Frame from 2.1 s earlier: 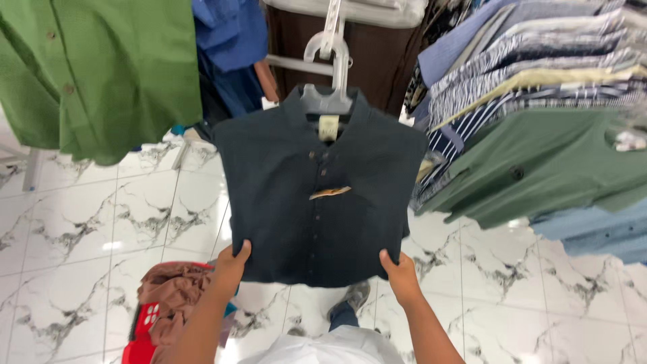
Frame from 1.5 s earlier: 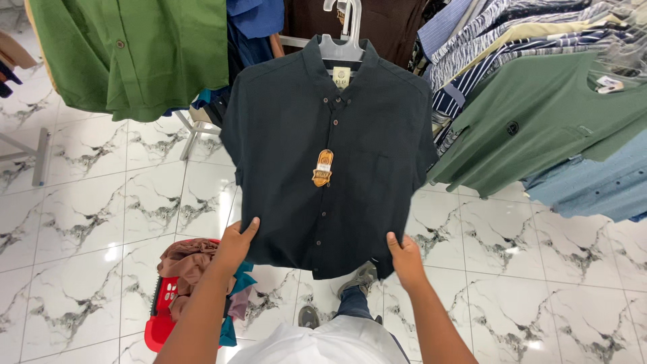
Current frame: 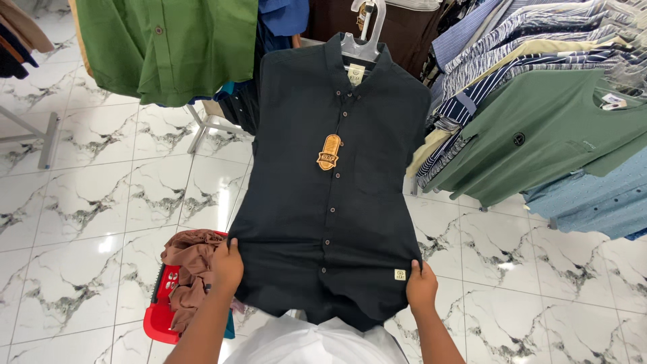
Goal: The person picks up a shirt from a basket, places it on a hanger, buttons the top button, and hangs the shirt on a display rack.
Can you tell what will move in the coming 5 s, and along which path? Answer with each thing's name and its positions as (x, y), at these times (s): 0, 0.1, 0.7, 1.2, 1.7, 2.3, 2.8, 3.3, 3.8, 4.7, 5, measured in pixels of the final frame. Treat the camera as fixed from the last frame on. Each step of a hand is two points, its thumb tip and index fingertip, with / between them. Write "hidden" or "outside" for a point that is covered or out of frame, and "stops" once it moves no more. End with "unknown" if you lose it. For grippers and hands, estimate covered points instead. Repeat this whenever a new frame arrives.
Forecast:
black button-up shirt: (334, 187) (334, 185) (338, 179) (337, 190) (335, 172) (342, 149) (349, 91) (352, 121) (333, 120) (306, 103) (290, 104)
left hand: (232, 239)/(239, 246) (238, 238)/(245, 252) (247, 241)/(249, 239) (232, 243)/(239, 247) (258, 262)/(245, 272) (270, 228)/(276, 233) (299, 57)/(295, 36) (266, 104)/(261, 103) (235, 125)/(237, 127) (224, 112)/(236, 114) (221, 95)/(216, 112)
right hand: (416, 262)/(410, 271) (413, 259)/(406, 266) (410, 263)/(413, 259) (415, 265)/(422, 262) (401, 252)/(403, 245) (419, 230)/(414, 227) (420, 79)/(431, 54) (421, 125)/(420, 127) (345, 149)/(344, 148) (268, 161)/(266, 144) (267, 80)/(268, 67)

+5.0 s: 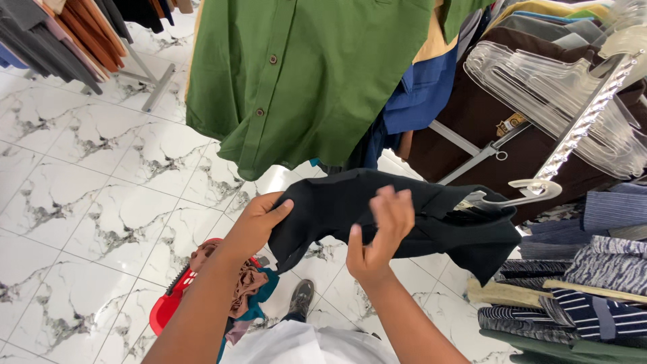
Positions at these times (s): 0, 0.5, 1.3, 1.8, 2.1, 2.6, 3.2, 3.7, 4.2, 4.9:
black button-up shirt: (369, 210) (361, 210) (372, 220) (379, 228) (374, 229) (400, 212) (391, 234) (393, 243) (384, 249) (377, 249)
left hand: (292, 198)/(277, 218) (274, 195)/(288, 208) (286, 178)/(319, 198) (351, 249)/(354, 206) (323, 253)/(322, 251) (292, 273)/(289, 285) (286, 317)/(288, 336) outside/(306, 354) (273, 361)/outside (237, 353)/outside
right hand: (347, 229)/(357, 205) (344, 227)/(350, 204) (371, 191)/(384, 195) (381, 201)/(392, 208) (379, 204)/(393, 207) (345, 253)/(365, 229) (324, 309)/(330, 279) (328, 318)/(305, 304) (370, 279)/(360, 265) (359, 262)/(377, 244)

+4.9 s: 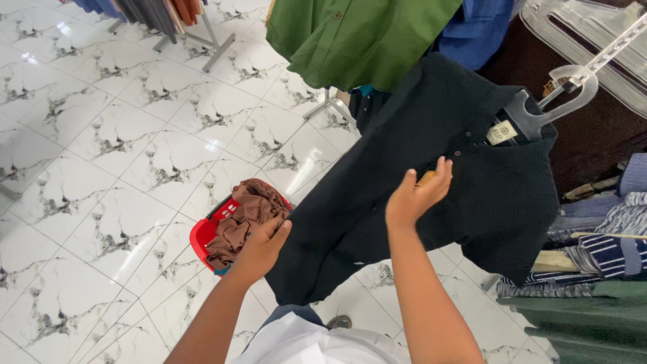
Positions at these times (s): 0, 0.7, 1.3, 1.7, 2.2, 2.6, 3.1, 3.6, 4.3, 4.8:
black button-up shirt: (414, 167) (416, 154) (396, 175) (393, 157) (437, 184) (504, 228) (510, 233) (498, 195) (461, 188) (455, 211)
left hand: (285, 217)/(285, 244) (294, 219)/(286, 245) (249, 215)/(243, 232) (254, 201)/(254, 210) (369, 173)/(364, 161) (479, 318)/(520, 283) (478, 317)/(512, 297) (493, 284)/(511, 275) (413, 217)/(416, 224) (377, 195)/(380, 203)
right hand: (397, 173)/(417, 155) (361, 183)/(378, 162) (540, 212)/(562, 217) (485, 208)/(491, 201) (471, 267)/(471, 266) (506, 298)/(500, 288) (523, 305)/(516, 299) (532, 266)/(542, 273) (459, 248)/(467, 243) (413, 245)/(424, 249)

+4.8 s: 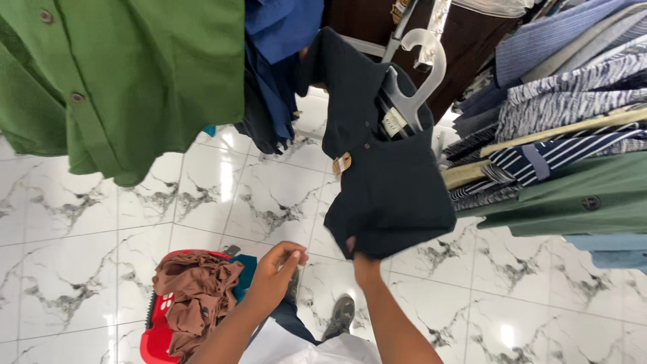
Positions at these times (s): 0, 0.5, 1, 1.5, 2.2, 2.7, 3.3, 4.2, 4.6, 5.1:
black button-up shirt: (379, 177) (384, 203) (386, 202) (400, 201) (332, 200) (351, 196) (368, 183) (365, 164) (373, 132) (379, 135)
left hand: (299, 252)/(307, 252) (351, 308)/(351, 287) (392, 349)/(391, 310) (425, 321)/(401, 277) (299, 321)/(302, 302) (303, 309)/(303, 296) (335, 302)/(336, 298) (327, 248)/(333, 247) (323, 102)/(344, 66) (320, 100)/(316, 91)
right hand: (361, 234)/(372, 227) (393, 288)/(382, 283) (432, 283)/(418, 271) (405, 295)/(398, 281) outside/(341, 322) (400, 260)/(412, 231) (392, 259)/(403, 230) (387, 249)/(380, 236) (430, 192)/(443, 163) (467, 143)/(484, 116)

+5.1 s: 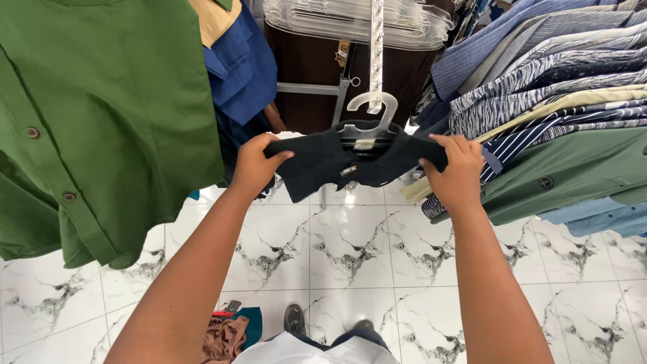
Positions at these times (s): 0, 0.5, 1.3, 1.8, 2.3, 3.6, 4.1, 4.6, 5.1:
black button-up shirt: (349, 167) (337, 184) (337, 184) (337, 184) (335, 176) (337, 190) (343, 177) (348, 175) (352, 184)
clear plastic hanger: (372, 129) (359, 135) (359, 135) (359, 135) (359, 135) (359, 135) (356, 130) (360, 130) (369, 137)
left hand: (289, 151)/(284, 144) (219, 260)/(219, 253) (299, 226)/(299, 225) (273, 221)/(273, 216) (274, 187)/(250, 156) (200, 245)/(193, 228) (336, 138)/(320, 117) (335, 135)/(335, 121) (332, 156)/(329, 135)
right hand: (425, 161)/(432, 137) (455, 252)/(460, 251) (385, 220)/(377, 215) (421, 241)/(423, 239) (417, 153)/(424, 128) (470, 212)/(473, 198) (378, 139)/(383, 123) (393, 133)/(384, 125) (399, 146)/(399, 134)

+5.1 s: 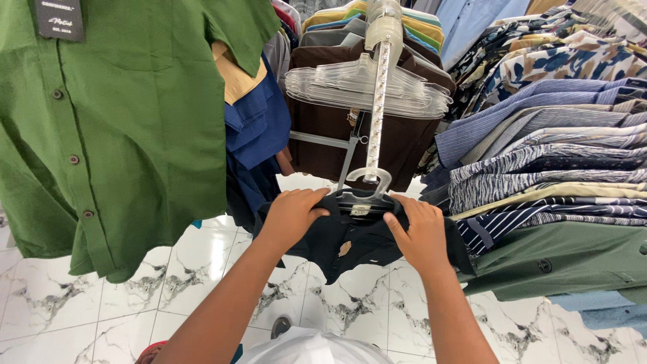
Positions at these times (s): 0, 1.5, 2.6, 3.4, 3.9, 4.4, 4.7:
black button-up shirt: (349, 238) (339, 232) (385, 233) (377, 150) (377, 144) (377, 147) (372, 144)
clear plastic hanger: (366, 197) (361, 189) (418, 178) (394, 92) (384, 87) (378, 92) (379, 94)
left hand: (327, 211)/(328, 191) (274, 272)/(274, 267) (385, 97)/(366, 89) (376, 74)/(370, 32) (374, 76)/(360, 31) (363, 50)/(346, 44) (310, 93)/(307, 62)
right hand: (389, 212)/(392, 201) (386, 219)/(395, 190) (439, 207)/(445, 209) (415, 118)/(424, 119) (403, 110)/(408, 106) (402, 119)/(411, 122) (427, 126)/(431, 127)

